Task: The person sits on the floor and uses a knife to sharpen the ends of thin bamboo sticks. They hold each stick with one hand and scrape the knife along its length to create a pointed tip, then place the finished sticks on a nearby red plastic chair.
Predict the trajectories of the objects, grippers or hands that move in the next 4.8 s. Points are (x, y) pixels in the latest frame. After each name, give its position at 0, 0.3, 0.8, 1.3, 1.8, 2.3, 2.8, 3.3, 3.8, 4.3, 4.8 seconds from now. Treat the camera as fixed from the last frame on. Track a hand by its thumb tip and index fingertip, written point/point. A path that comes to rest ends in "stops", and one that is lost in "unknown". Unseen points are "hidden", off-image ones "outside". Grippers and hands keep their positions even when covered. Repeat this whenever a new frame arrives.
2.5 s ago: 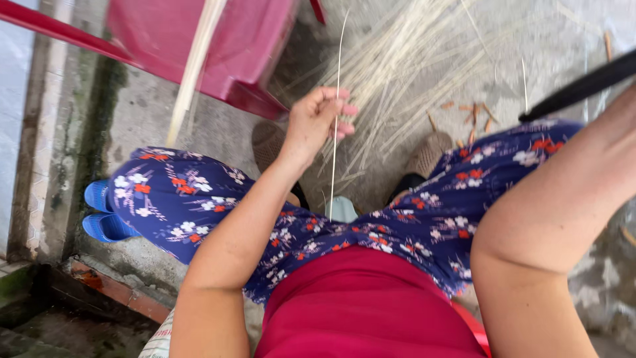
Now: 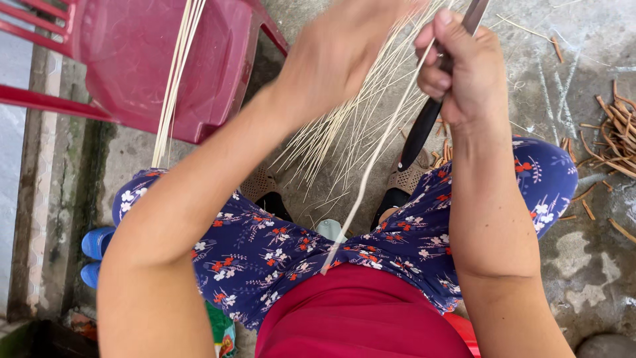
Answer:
dark-bladed knife with black handle: (439, 85) (410, 82) (381, 132) (317, 121) (338, 119) (334, 129) (327, 132) (325, 133) stops
thin bamboo stick: (396, 117) (382, 107) (258, 23) (251, 12) (237, 21) (249, 10) (253, 10) (252, 10) stops
right hand: (441, 18)/(423, 49) (409, 9)/(398, 34) (325, 41)/(329, 58) (314, 87)/(301, 40) (327, 91)/(313, 59) (337, 88)/(318, 45) (328, 96)/(315, 55) (328, 99)/(313, 55) (330, 100)/(316, 57) (324, 102)/(313, 62) (325, 101)/(308, 56)

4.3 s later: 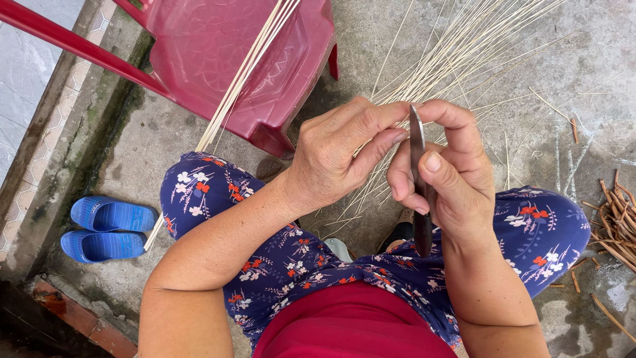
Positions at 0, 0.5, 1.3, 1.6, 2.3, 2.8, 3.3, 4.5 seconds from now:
left hand: (401, 133)/(405, 107) (395, 127)/(397, 108) (393, 126)/(397, 109) (393, 126)/(396, 109) (391, 120)/(396, 107) (393, 123)/(395, 111) (392, 125)/(396, 113) (397, 129)/(403, 115)
right hand: (434, 153)/(422, 113) (433, 152)/(417, 107) (426, 154)/(412, 110) (427, 155)/(414, 111) (424, 154)/(410, 113) (427, 157)/(411, 114) (427, 157)/(411, 117) (448, 150)/(438, 109)

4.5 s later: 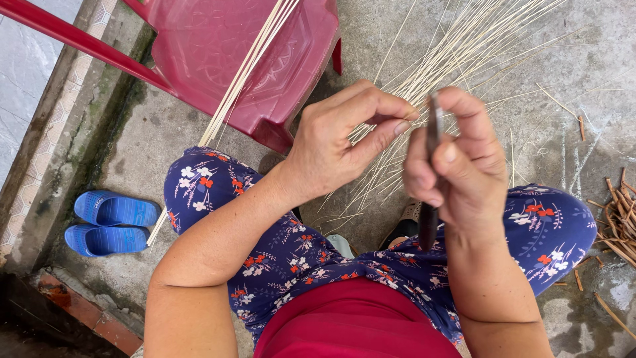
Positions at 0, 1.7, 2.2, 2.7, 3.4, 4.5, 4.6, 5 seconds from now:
thin bamboo stick: (388, 55) (394, 111) (305, 88) (265, 135) hidden (251, 121) (231, 153) (236, 172)
left hand: (400, 126)/(406, 112) (370, 92)/(364, 79) (305, 94)/(306, 94) (282, 146)/(278, 138) (270, 118)/(260, 109) (199, 179)/(194, 169) (182, 201)/(176, 195) (211, 194)/(202, 195)
right hand: (452, 148)/(442, 106) (494, 178)/(511, 137) (430, 205)/(426, 199) unknown

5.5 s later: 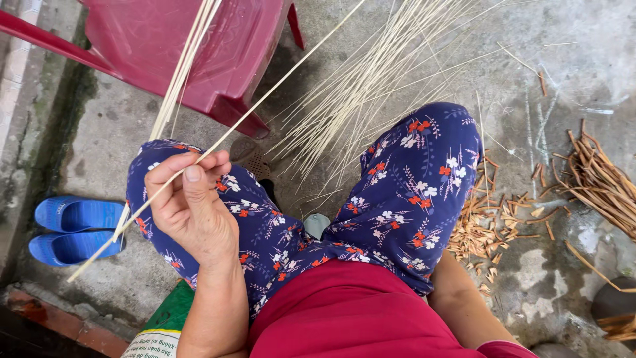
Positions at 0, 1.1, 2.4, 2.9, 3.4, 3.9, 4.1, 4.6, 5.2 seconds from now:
silver-bladed knife with red and black handle: hidden hidden (343, 199) (354, 173) (329, 180) (335, 179) stops
thin bamboo stick: (238, 123) (264, 136) (328, 139) (323, 143) (338, 129) (349, 130) stops
left hand: (193, 166)/(189, 159) (264, 149)/(255, 148) (307, 173)/(306, 167) (307, 169)/(308, 156) (311, 165)/(307, 160) (317, 177)/(316, 172) (318, 178)/(317, 174) (321, 181)/(318, 177) (317, 185)/(317, 182)
right hand: (383, 170)/(381, 175) (439, 138)/(436, 132) (325, 186)/(310, 141) (346, 167)/(325, 139) (323, 184)/(316, 140) (328, 184)/(326, 153) (328, 182)/(328, 156) (328, 181)/(331, 159) (329, 181)/(329, 166)

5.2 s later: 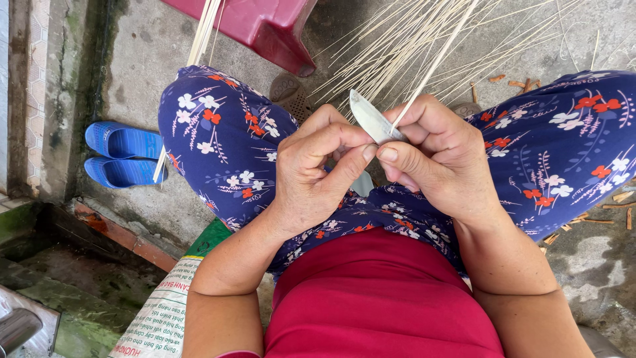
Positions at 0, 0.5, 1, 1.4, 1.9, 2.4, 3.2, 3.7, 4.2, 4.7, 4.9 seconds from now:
silver-bladed knife with red and black handle: (394, 137) (393, 135) (396, 137) (426, 115) (403, 131) (389, 138) (400, 130) (388, 138) (428, 105) (404, 118) (411, 117)
thin bamboo stick: (425, 80) (419, 77) (431, 75) (444, 75) (419, 83) (407, 84) (404, 105) (386, 121) (400, 128) (381, 123) (379, 124)
left hand: (372, 150)/(373, 146) (372, 152)/(374, 147) (365, 144)/(370, 140) (374, 164)/(387, 151) (381, 150)/(379, 145) (350, 164)/(353, 170) (371, 140)/(376, 153) (353, 162)/(360, 173) (357, 183)/(366, 190) (370, 129)/(377, 145) (370, 134)/(375, 148)
right hand: (388, 146)/(389, 126) (386, 143)/(388, 128) (386, 148)/(383, 113) (420, 129)/(422, 100) (393, 140)/(392, 112) (383, 144)/(384, 118) (394, 137)/(396, 113) (384, 143)/(380, 125) (420, 112)/(417, 98) (396, 126)/(393, 102) (414, 101)/(411, 87)

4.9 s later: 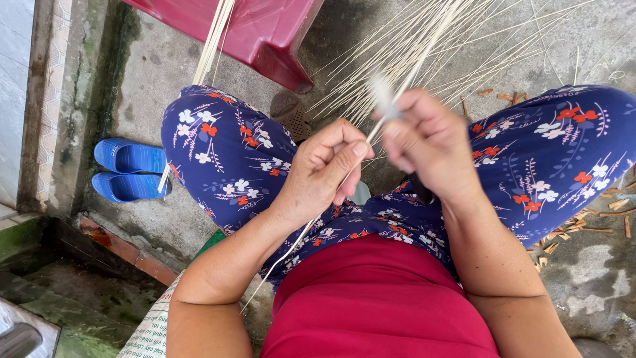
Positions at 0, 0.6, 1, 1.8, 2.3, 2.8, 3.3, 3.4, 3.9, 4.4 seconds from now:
silver-bladed knife with red and black handle: (399, 129) (429, 124) (383, 155) (381, 152) (402, 130) (419, 117) (451, 110) (440, 104) (435, 105) (512, 87)
thin bamboo stick: (370, 137) (378, 135) (381, 123) (381, 130) (381, 138) (386, 134) (390, 139) (386, 137) (388, 116) (406, 104)
left hand: (360, 146)/(366, 160) (358, 157)/(369, 155) (361, 152)/(360, 152) (359, 168)/(359, 166) (364, 170)/(367, 155) (353, 175)/(352, 179) (321, 213)/(323, 213) (322, 212)/(324, 207) (348, 159)/(355, 157) (303, 195)/(310, 193)
right hand: (401, 115)/(398, 102) (420, 114)/(410, 83) (376, 157)/(370, 128) (386, 146)/(381, 137) (390, 132)/(389, 116) (402, 117)/(399, 107) (434, 89)/(430, 82) (424, 96)/(419, 89) (418, 98)/(415, 90) (506, 54)/(502, 46)

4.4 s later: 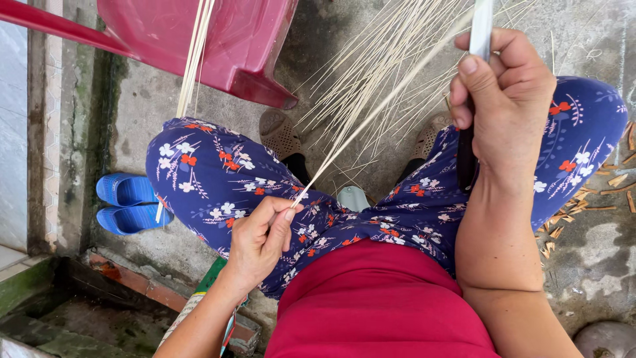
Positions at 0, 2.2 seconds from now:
thin bamboo stick: (378, 111) (367, 60)
left hand: (293, 209)/(300, 206) (347, 107)/(353, 103)

